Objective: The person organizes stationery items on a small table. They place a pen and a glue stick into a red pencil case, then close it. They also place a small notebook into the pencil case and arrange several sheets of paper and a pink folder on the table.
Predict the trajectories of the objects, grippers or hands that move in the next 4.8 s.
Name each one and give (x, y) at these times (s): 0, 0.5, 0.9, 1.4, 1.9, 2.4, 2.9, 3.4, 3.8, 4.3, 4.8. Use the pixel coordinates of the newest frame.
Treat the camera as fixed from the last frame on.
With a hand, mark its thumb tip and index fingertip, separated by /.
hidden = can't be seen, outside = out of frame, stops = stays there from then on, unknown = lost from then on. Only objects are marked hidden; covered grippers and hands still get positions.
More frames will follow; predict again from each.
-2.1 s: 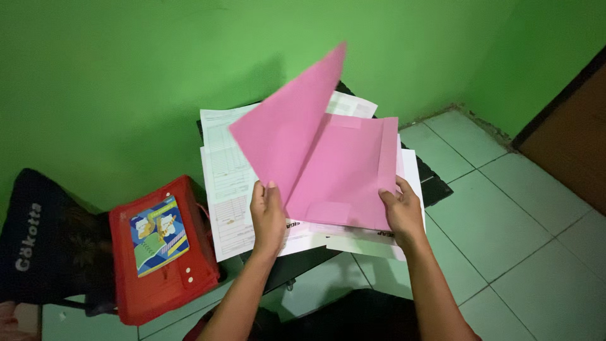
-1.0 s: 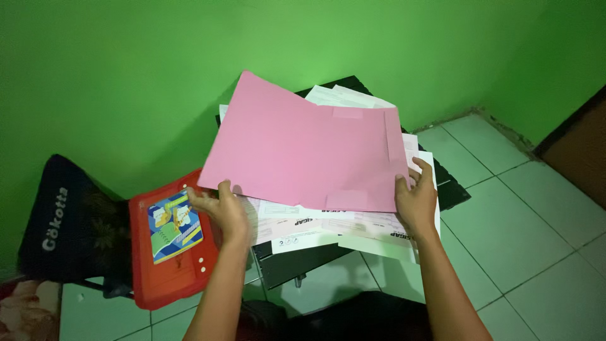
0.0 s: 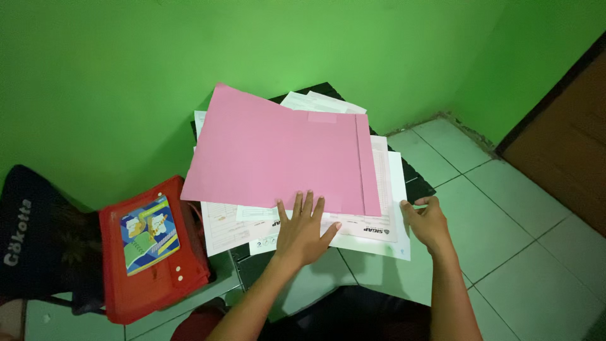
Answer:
blank white sheet: (398, 201) (402, 200) (400, 197) (398, 193) (402, 191) (487, 150) (366, 169) (335, 147) (326, 159) (312, 171) (291, 163)
left hand: (336, 225)/(318, 197) (337, 221)/(320, 192) (336, 221)/(318, 196) (334, 222)/(317, 195) (331, 222)/(315, 199) (330, 216)/(315, 197) (314, 195)/(315, 186) (297, 189)/(297, 181) (297, 191)/(292, 182) (287, 191)/(276, 180) (267, 184)/(246, 172)
right hand: (404, 203)/(419, 205) (400, 200)/(413, 199) (401, 198)/(399, 201) (403, 196)/(401, 198) (407, 196)/(405, 196) (517, 191)/(512, 188) (403, 184)/(402, 195) (382, 188)/(377, 190) (367, 195)/(366, 203) (366, 194)/(361, 208) (341, 203)/(342, 194)

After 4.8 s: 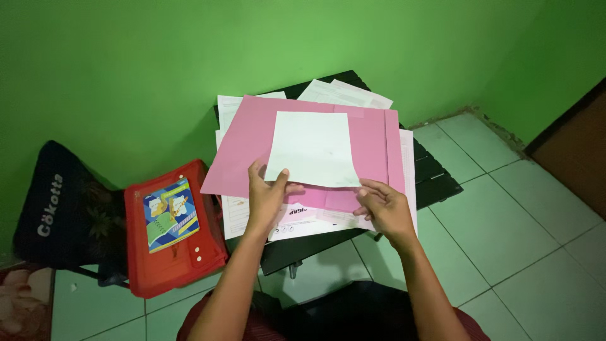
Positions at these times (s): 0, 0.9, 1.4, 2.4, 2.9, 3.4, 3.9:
left hand: (286, 170)/(265, 156) (320, 196)/(317, 179) (313, 196)/(315, 180) (342, 197)/(324, 170) (340, 201)/(322, 172) (339, 196)/(321, 175) (336, 198)/(321, 179)
right hand: (360, 193)/(362, 183) (352, 200)/(356, 192) (349, 205)/(352, 197) (363, 145)/(366, 139) (363, 128)/(362, 119) (363, 116)/(363, 113) (361, 113)/(360, 116)

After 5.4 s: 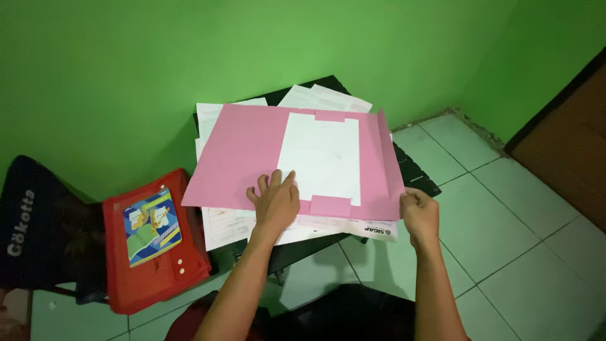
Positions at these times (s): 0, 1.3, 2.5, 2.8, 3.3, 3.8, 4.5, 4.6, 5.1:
blank white sheet: (320, 157) (336, 159) (343, 159) stops
left hand: (295, 187)/(293, 175) (307, 193)/(299, 178) (316, 193)/(302, 176) (316, 194)/(304, 177) (315, 196)/(304, 177) (314, 193)/(303, 178) (310, 188)/(298, 168) (314, 193)/(310, 172) (312, 192)/(311, 177)
right hand: (404, 194)/(399, 192) (408, 197)/(406, 190) (403, 195)/(405, 187) (409, 195)/(405, 187) (407, 193)/(402, 185) (387, 190)/(390, 191) (402, 200)/(400, 192) (403, 199)/(399, 191) (397, 195)/(395, 189)

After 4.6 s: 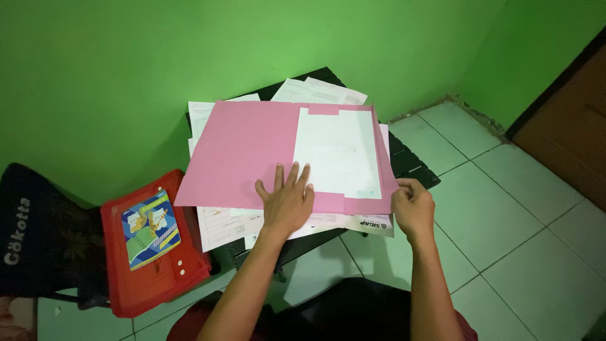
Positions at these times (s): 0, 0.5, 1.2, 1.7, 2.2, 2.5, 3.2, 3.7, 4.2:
pink folder: (288, 154) (286, 155) (284, 155) (285, 156) (286, 159) (284, 159) (317, 158) (329, 160) (324, 161)
left hand: (308, 188)/(304, 167) (307, 188)/(305, 172) (311, 188)/(305, 169) (273, 186)/(243, 166) (206, 195)/(186, 199) (186, 183)/(175, 183) (278, 162)/(278, 162) (346, 208)/(332, 189) (325, 218)/(314, 187)
right hand: (399, 192)/(396, 184) (393, 188)/(392, 182) (371, 192)/(371, 183) (367, 194)/(367, 184) (365, 195)/(366, 185) (363, 195)/(365, 183) (363, 195)/(366, 185) (400, 181)/(397, 176) (377, 196)/(387, 182)

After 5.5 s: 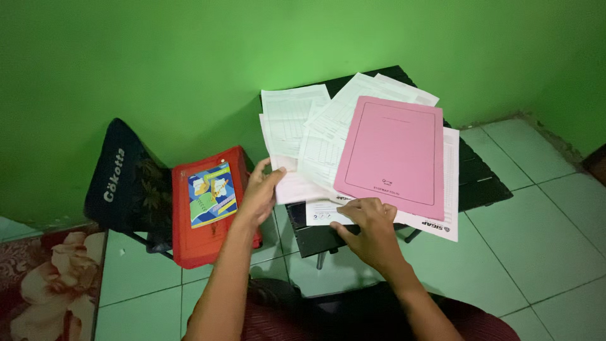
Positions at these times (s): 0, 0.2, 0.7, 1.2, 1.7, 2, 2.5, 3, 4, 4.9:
pink folder: (393, 153) (393, 153) (393, 153) (399, 155) (411, 153) (410, 151) (410, 151) (413, 144) (408, 149) (408, 149)
pale pink printed form: (295, 178) (303, 162) (297, 195) (285, 186) (285, 186) (285, 186) (285, 186) (285, 186) (291, 179) (301, 179)
white form with printed tables: (327, 142) (327, 142) (327, 142) (327, 142) (327, 142) (327, 142) (336, 152) (342, 150) (331, 148) (331, 148)
left hand: (283, 170)/(279, 160) (291, 157)/(294, 149) (282, 164)/(262, 154) (326, 184)/(309, 163) (315, 174)/(313, 162) (349, 202)/(342, 179) (338, 204)/(325, 174) (341, 153)/(319, 133) (300, 183)/(267, 159) (289, 152)/(285, 141)
right hand: (335, 227)/(341, 213) (338, 222)/(340, 204) (354, 202)/(357, 184) (359, 199)/(379, 178) (379, 191)/(390, 181) (369, 202)/(372, 189) (353, 218)/(358, 196) (384, 197)/(394, 176) (336, 226)/(334, 211) (331, 201)/(345, 178)

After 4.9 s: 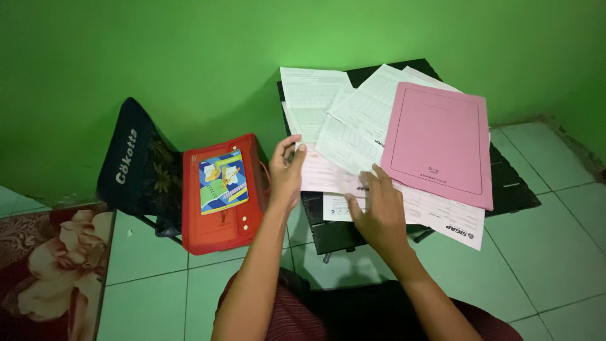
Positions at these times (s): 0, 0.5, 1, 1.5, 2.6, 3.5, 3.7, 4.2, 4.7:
bunch of white printed SIGAP documents: (337, 208) (348, 209) (360, 221) (359, 222) (453, 58) (382, 127) (393, 125) (397, 142) (411, 128)
pale pink printed form: (322, 172) (326, 171) (328, 180) (333, 180) (338, 192) stops
left hand: (305, 144)/(301, 133) (310, 152)/(307, 138) (317, 167)/(299, 147) (322, 169)/(302, 143) (313, 168)/(315, 161) (339, 154)/(342, 143) (345, 152)/(344, 141) (346, 148)/(349, 148) (349, 146)/(336, 133)
right hand: (348, 197)/(365, 174) (323, 252)/(334, 214) (334, 254)/(326, 236) (411, 234)/(417, 248) (546, 29)/(514, 22) (415, 172)/(414, 173) (415, 170)/(416, 170) (428, 175)/(424, 168) (439, 168)/(443, 153)

